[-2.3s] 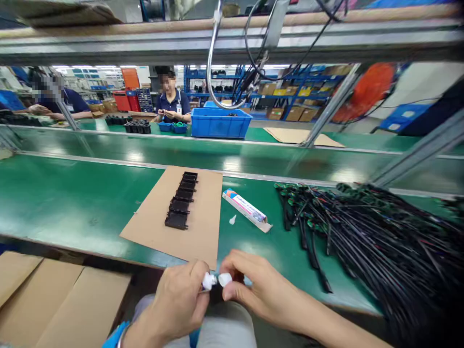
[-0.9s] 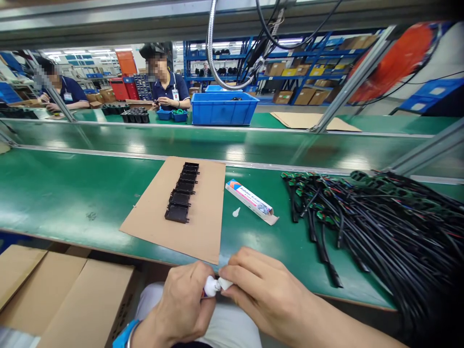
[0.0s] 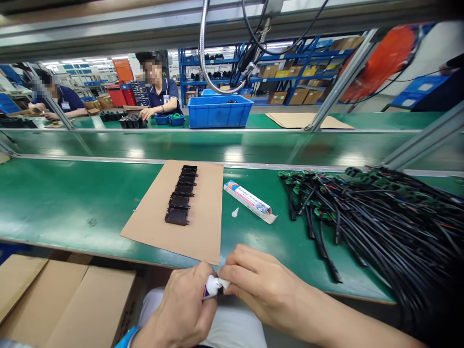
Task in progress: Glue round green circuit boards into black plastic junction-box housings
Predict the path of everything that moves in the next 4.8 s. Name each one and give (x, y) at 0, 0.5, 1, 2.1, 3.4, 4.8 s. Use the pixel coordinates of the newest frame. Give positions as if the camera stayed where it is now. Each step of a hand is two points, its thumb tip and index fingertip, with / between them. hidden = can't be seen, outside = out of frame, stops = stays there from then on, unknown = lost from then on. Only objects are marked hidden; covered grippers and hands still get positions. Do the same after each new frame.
white glue tube: (211, 286) (210, 280) (207, 284) (203, 288) (203, 279) (201, 279)
white tube cap: (225, 283) (227, 282) (222, 278) (225, 281) (216, 275) (213, 272)
left hand: (205, 296)/(213, 293) (202, 289)/(209, 288) (204, 293)/(213, 287) (209, 298)/(213, 296) (208, 288)/(209, 284) (203, 285)/(202, 283)
right hand: (230, 278)/(222, 283) (227, 285)/(226, 283) (225, 274)/(213, 275) (224, 288)/(220, 278) (219, 270)/(211, 273) (210, 285)/(209, 271)

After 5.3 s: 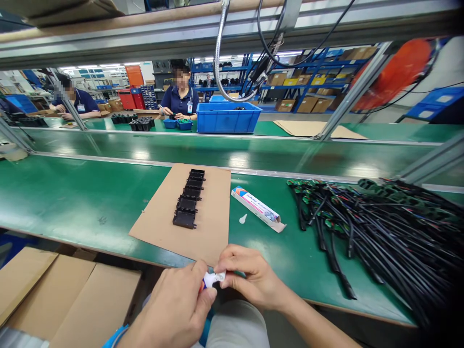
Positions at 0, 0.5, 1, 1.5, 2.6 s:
white glue tube: (207, 281) (204, 283) (200, 282) (199, 276) (162, 284)
white tube cap: (221, 276) (220, 283) (215, 278) (213, 272) (174, 273)
left hand: (209, 288)/(207, 287) (212, 287)/(205, 296) (209, 285)/(202, 295) (208, 281)/(203, 284) (170, 285)/(172, 283)
right hand: (219, 280)/(214, 276) (217, 290)/(214, 281) (217, 278)/(211, 274) (220, 276)/(208, 271) (181, 277)/(167, 270)

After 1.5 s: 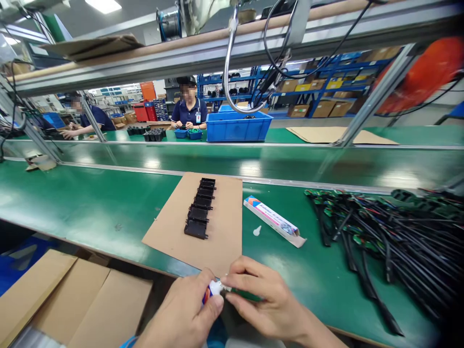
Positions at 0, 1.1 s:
white glue tube: (212, 291) (175, 296)
white tube cap: (227, 287) (187, 285)
left hand: (221, 297)/(216, 300) (182, 297)/(184, 296)
right hand: (234, 292)/(221, 285) (194, 290)/(180, 281)

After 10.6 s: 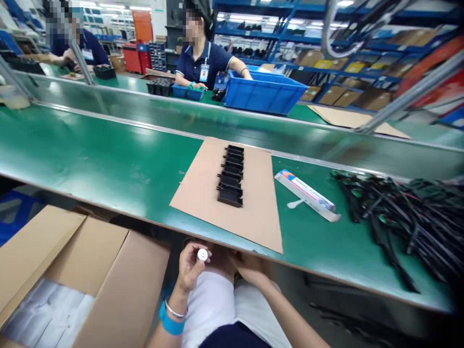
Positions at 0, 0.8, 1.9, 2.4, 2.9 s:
white glue tube: (202, 256) (305, 242) (313, 239) (318, 237) (318, 243)
translucent glue nozzle: (294, 204) hidden (397, 223) (366, 219) (346, 219)
left hand: (204, 261)/(206, 250) (300, 244)/(304, 223) (339, 246)/(315, 238) (346, 243)/(316, 230) (330, 240)/(322, 237)
right hand: (227, 251)/(226, 249) (299, 203)/(294, 202) (419, 243)/(353, 221) (369, 231)/(333, 221) (389, 235)/(337, 222)

